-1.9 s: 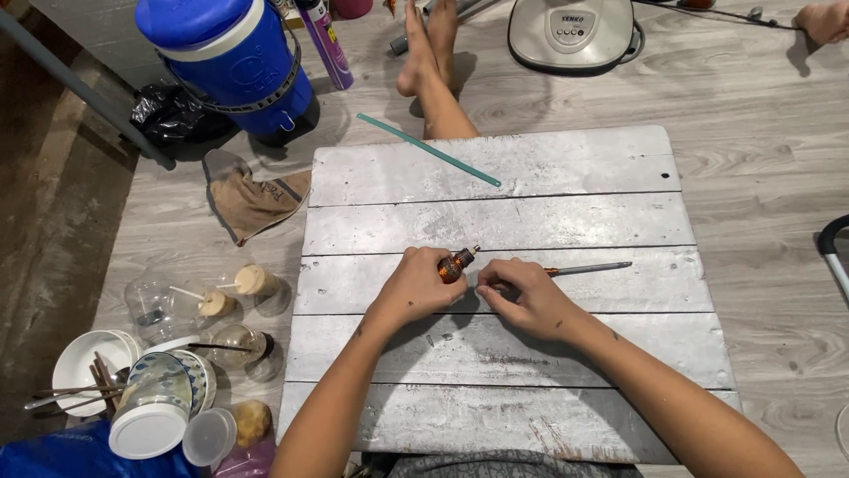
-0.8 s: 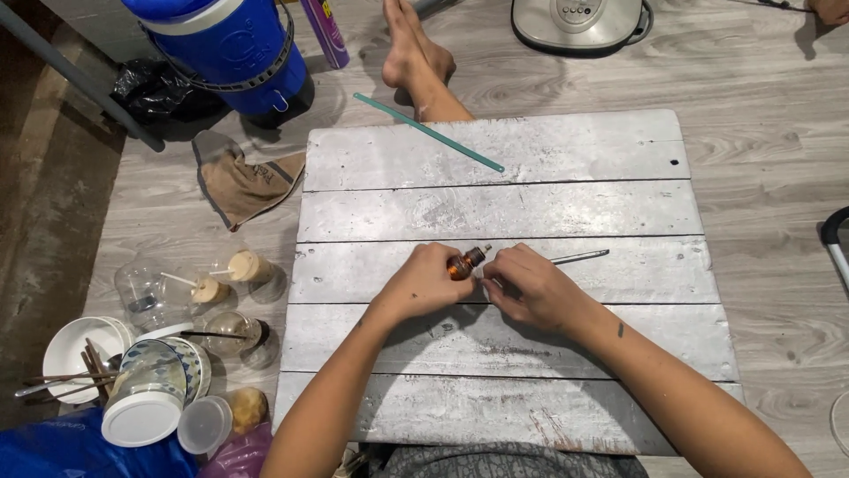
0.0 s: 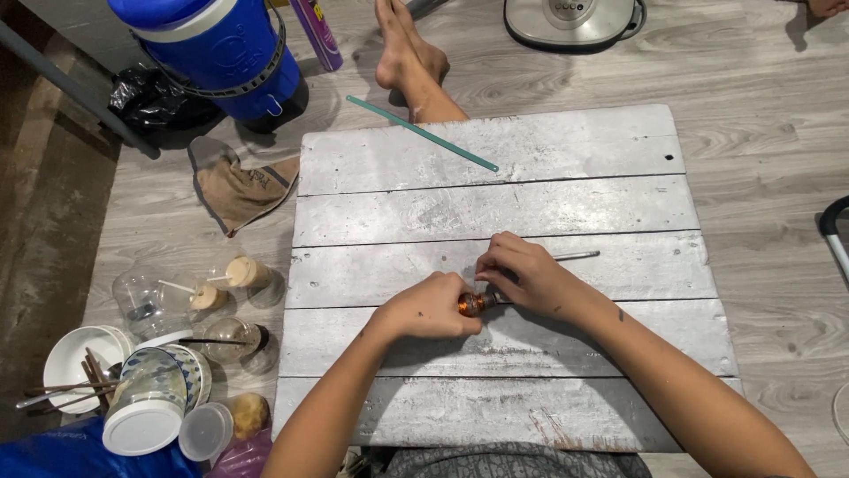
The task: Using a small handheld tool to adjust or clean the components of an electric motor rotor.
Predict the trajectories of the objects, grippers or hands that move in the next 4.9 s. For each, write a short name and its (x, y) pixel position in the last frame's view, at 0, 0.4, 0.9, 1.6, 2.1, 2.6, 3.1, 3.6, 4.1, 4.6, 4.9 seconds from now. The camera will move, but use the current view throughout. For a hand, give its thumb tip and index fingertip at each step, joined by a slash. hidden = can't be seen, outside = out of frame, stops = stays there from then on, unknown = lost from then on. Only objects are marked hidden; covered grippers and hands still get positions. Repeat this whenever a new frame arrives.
orange and black screwdriver: (472, 304) (459, 267) (453, 254) (361, 214) (319, 210) (370, 218) (453, 254) (466, 297) (455, 270) (454, 277) (470, 300)
pen with orange cap: (557, 259) (557, 259) (557, 259) (548, 241) (583, 209) (593, 212) (595, 244) stops
left hand: (486, 325)/(455, 326) (479, 280)/(460, 284) (463, 252)/(459, 274) (360, 197)/(372, 208) (314, 185)/(329, 194) (374, 200)/(382, 211) (467, 254)/(460, 273) (470, 318)/(459, 318) (466, 289)/(444, 294) (468, 295)/(451, 301) (472, 318)/(455, 320)
right hand: (482, 273)/(482, 270) (482, 276)/(483, 272) (488, 270)/(487, 264) (540, 230)/(518, 211) (591, 210)/(588, 184) (573, 206)/(568, 171) (483, 270)/(483, 265) (485, 277)/(484, 270) (476, 284)/(475, 278) (484, 278)/(479, 267) (480, 265)/(479, 260)

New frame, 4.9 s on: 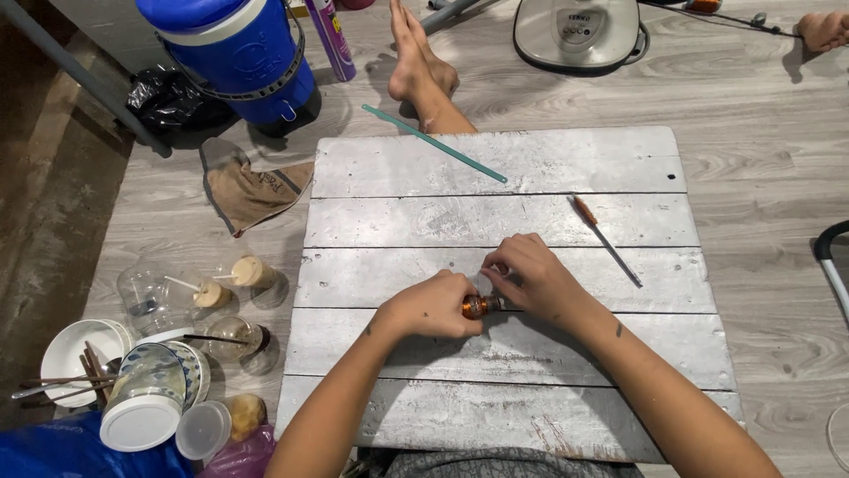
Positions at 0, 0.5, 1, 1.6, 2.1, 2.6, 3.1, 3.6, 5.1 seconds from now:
orange and black screwdriver: (475, 307) (457, 270) (470, 315) (455, 273) (474, 315) (456, 269) (437, 248) (360, 222) (442, 246)
pen with orange cap: (605, 240) (605, 240) (605, 240) (605, 240) (605, 240) (605, 240) (533, 260) (548, 236) (610, 221)
left hand: (477, 325)/(459, 326) (472, 288)/(449, 294) (473, 335)/(459, 335) (476, 290)/(444, 297) (481, 337)/(455, 336) (472, 284)/(462, 289) (450, 242)/(450, 259) (365, 200)/(375, 210) (458, 248)/(453, 264)
right hand: (486, 273)/(485, 268) (482, 287)/(480, 285) (482, 283)/(481, 280) (484, 292)/(479, 289) (488, 287)/(483, 285) (488, 289)/(483, 285) (506, 283)/(503, 255) (554, 241)/(549, 238) (489, 269)/(492, 249)

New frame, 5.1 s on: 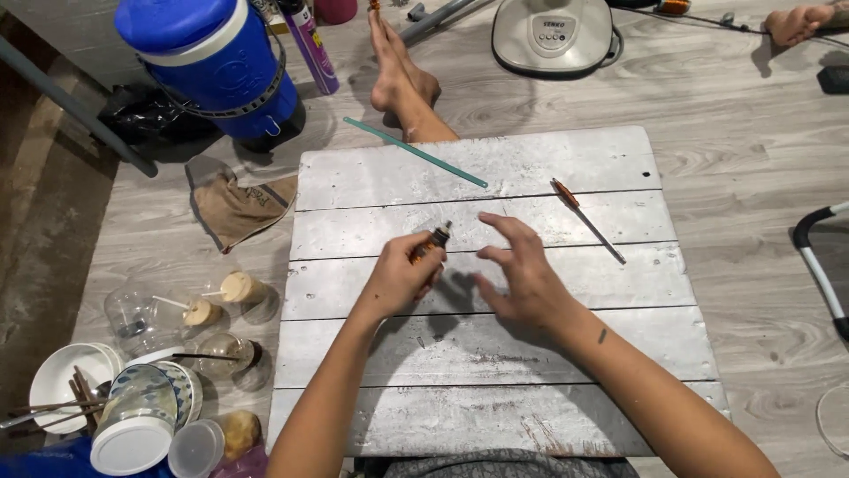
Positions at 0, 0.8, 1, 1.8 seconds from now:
orange and black screwdriver: (427, 250) (443, 278) (448, 286) (455, 278)
left hand: (443, 251)/(439, 267) (456, 291)/(454, 294) (458, 303)/(458, 303) (466, 298)/(458, 303)
right hand: (474, 270)/(475, 250) (484, 278)/(480, 288) (478, 284)/(466, 292) (484, 298)/(480, 294)

